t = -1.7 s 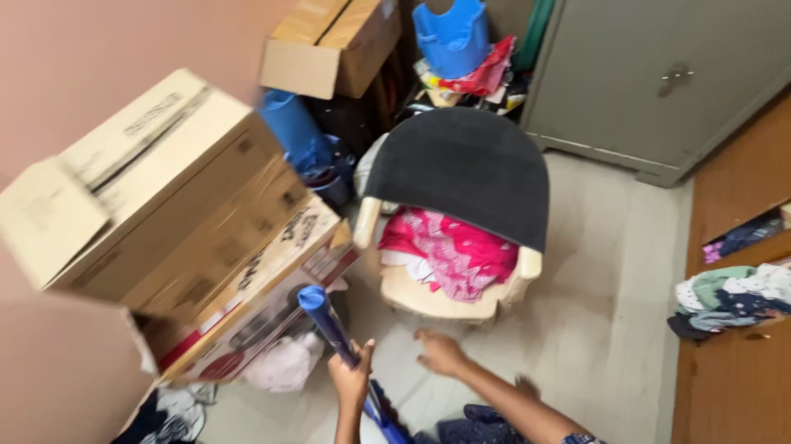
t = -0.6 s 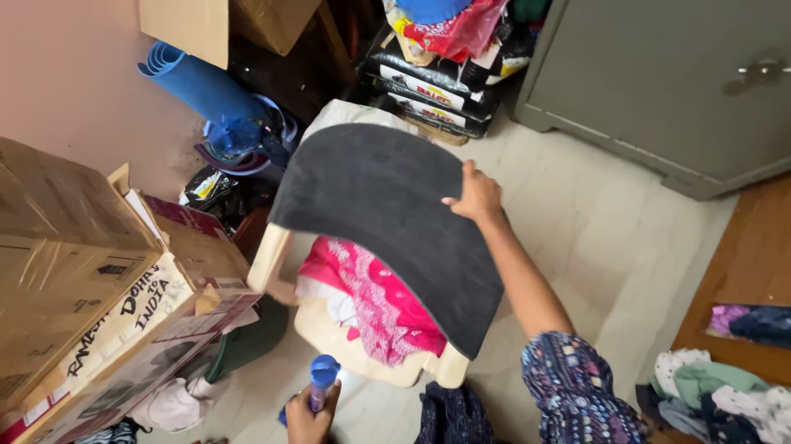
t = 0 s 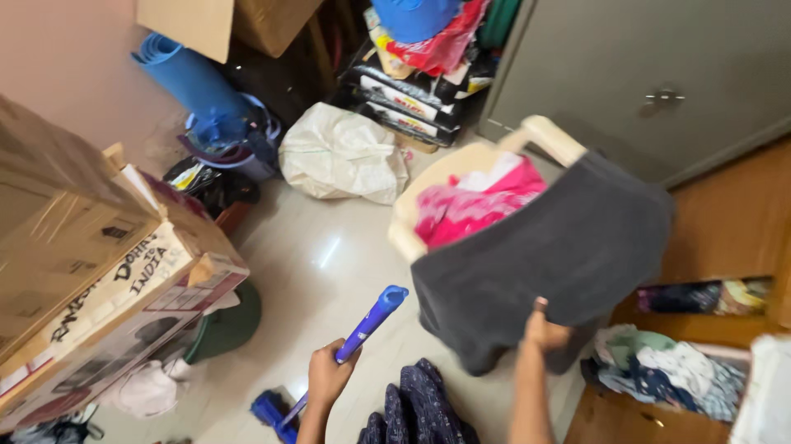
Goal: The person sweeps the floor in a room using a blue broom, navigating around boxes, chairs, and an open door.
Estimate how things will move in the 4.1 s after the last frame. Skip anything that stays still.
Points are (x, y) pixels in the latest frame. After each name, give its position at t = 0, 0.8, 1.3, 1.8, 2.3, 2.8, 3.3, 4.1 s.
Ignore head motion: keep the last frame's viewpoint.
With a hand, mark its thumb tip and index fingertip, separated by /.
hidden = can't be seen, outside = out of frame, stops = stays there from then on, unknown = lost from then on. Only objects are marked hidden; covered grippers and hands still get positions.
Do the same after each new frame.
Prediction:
blue broom: (342, 354) (331, 359) (310, 332) (345, 300) (364, 289) (375, 342) outside (226, 435)
cream plastic chair: (494, 228) (577, 204) stops
dark grey towel: (544, 265) (595, 262) (617, 263) (640, 263) stops
left hand: (357, 347)/(347, 358) (348, 355)/(338, 363) (331, 327)/(317, 343) (354, 303)/(344, 312) (407, 296)/(386, 320) (339, 360)/(339, 382) outside outside
right hand: (542, 290)/(566, 308) (618, 258)/(600, 285) unknown

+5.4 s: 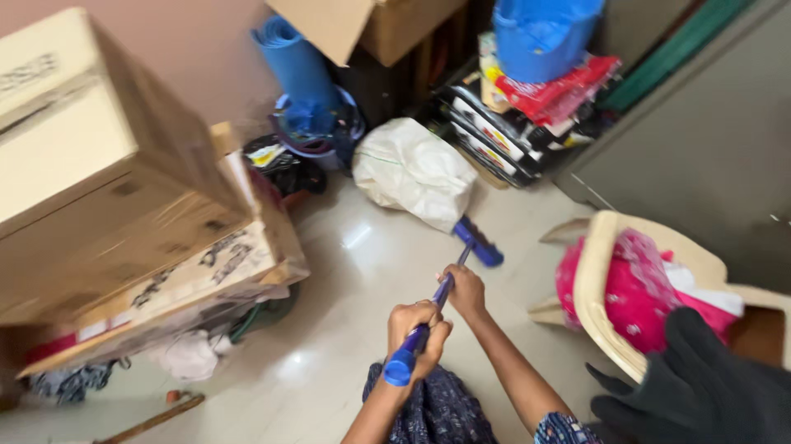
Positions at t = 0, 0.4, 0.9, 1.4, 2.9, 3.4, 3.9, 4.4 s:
blue broom: (441, 294) (395, 347) (339, 370) (342, 374) (311, 206) (302, 236) (281, 187) (310, 245)
left hand: (448, 323)/(429, 335) (371, 397)/(361, 413) (293, 443)/outside (297, 422)/outside (285, 201)/(276, 225) (268, 232)/(263, 254) (322, 162)/(316, 186) (269, 230)/(261, 246)
right hand: (437, 274)/(446, 276) (399, 319)/(409, 322) (360, 334)/(365, 333) (359, 350)/(360, 346) (319, 199)/(333, 202) (315, 229)/(318, 210) (331, 172)/(292, 181) (309, 255)/(306, 244)

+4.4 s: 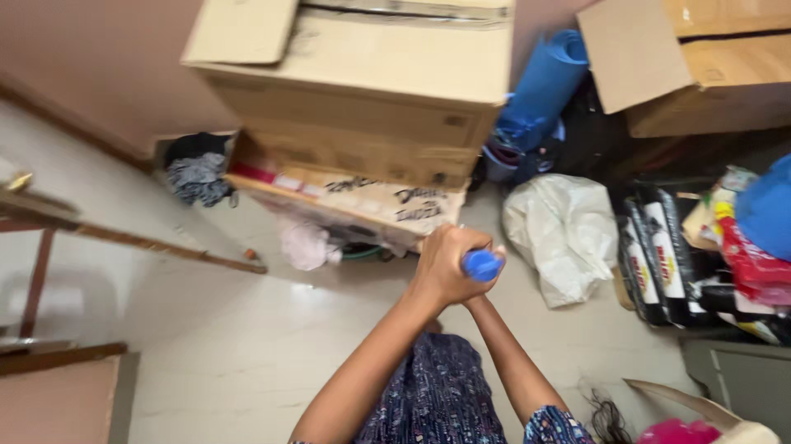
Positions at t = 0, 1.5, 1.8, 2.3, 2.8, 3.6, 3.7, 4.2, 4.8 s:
blue broom: (480, 264) (374, 420) (290, 416) (137, 398) (110, 439) (134, 356) (143, 354) (117, 201) (111, 203)
left hand: (502, 255)/(481, 261) outside outside outside outside outside (34, 373)/(19, 405) (91, 188)/(83, 193) (4, 135)/outside
right hand: (447, 257)/(446, 242) (407, 393)/(415, 385) (328, 381)/(335, 369) (186, 371)/(184, 360) (166, 411)/(170, 403) (220, 328)/(221, 318) (232, 320)/(227, 309) (164, 200)/(152, 204) (185, 216)/(187, 208)

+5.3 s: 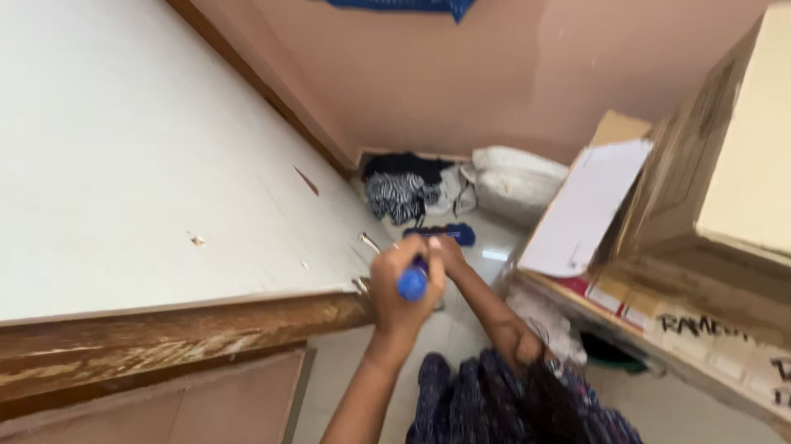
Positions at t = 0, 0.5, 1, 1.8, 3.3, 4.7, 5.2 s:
blue broom: (419, 265) (418, 278) (468, 301) (458, 389) outside (338, 430) (355, 333)
brown wooden door: (161, 210) (161, 210) (161, 210) (161, 210) (315, 241) (386, 81) (392, 57)
left hand: (435, 250)/(428, 262) (433, 267)/(421, 289) (493, 296)/(472, 317) (485, 429)/outside outside (290, 389)/(286, 427) (310, 275)/(306, 310)
right hand: (416, 257)/(419, 252) (409, 268)/(409, 257) (448, 271)/(437, 271) (449, 366)/(447, 350) (403, 355)/(407, 339) (504, 39)/outside (506, 21)/outside

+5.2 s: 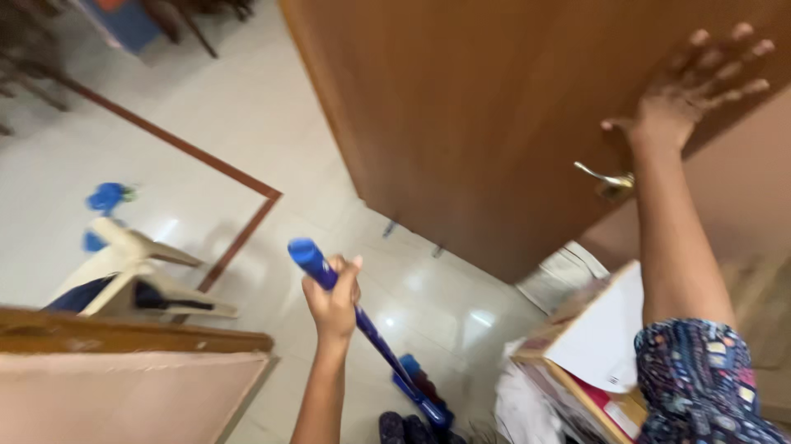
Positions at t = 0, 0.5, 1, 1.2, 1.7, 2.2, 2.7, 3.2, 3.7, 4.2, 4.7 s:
blue broom: (374, 337) (394, 363) (366, 413) (371, 433) outside outside (347, 381) (362, 309) (295, 281) (307, 288) (290, 215)
brown wooden door: (482, 117) (488, 139) (475, 149) stops
left hand: (356, 266)/(340, 296) (380, 306)/(357, 341) (363, 354)/(336, 384) outside outside outside outside (322, 319)/(296, 327) (250, 313)/(233, 325) (215, 264)/(228, 272) (261, 203)/(241, 210)
right hand: (603, 127)/(702, 49) (641, 134)/(710, 47) (423, 385)/(419, 318) (375, 420)/(383, 416) outside (267, 441)/(271, 432) (395, 357)/(394, 349) (388, 308)/(391, 301) (317, 282)/(318, 276) (352, 296)/(356, 296) (312, 219)/(316, 219)

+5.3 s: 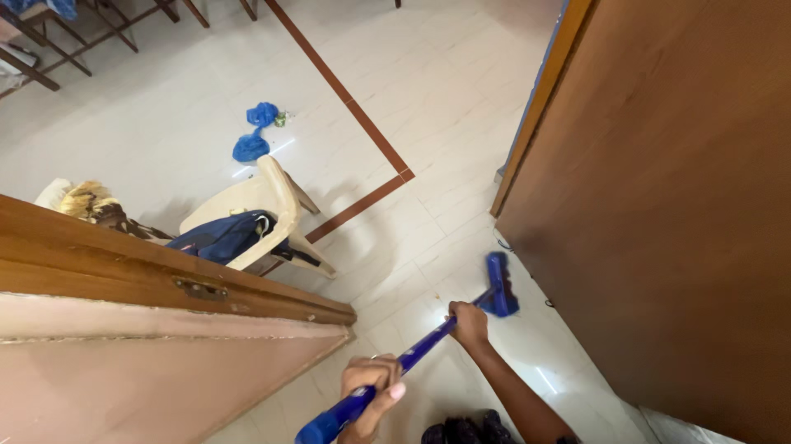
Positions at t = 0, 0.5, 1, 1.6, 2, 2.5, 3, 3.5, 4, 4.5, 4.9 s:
blue broom: (431, 339) (434, 311) (473, 313) (405, 369) outside outside outside outside outside outside outside
left hand: (403, 385)/(371, 394) (428, 386)/(405, 412) (521, 373)/(499, 397) outside outside outside outside outside outside outside outside
right hand: (446, 318)/(453, 318) (447, 277)/(444, 275) (462, 283)/(457, 283) (387, 351)/(395, 336) outside outside outside outside outside (358, 417)/(356, 416) (389, 443)/(397, 427)

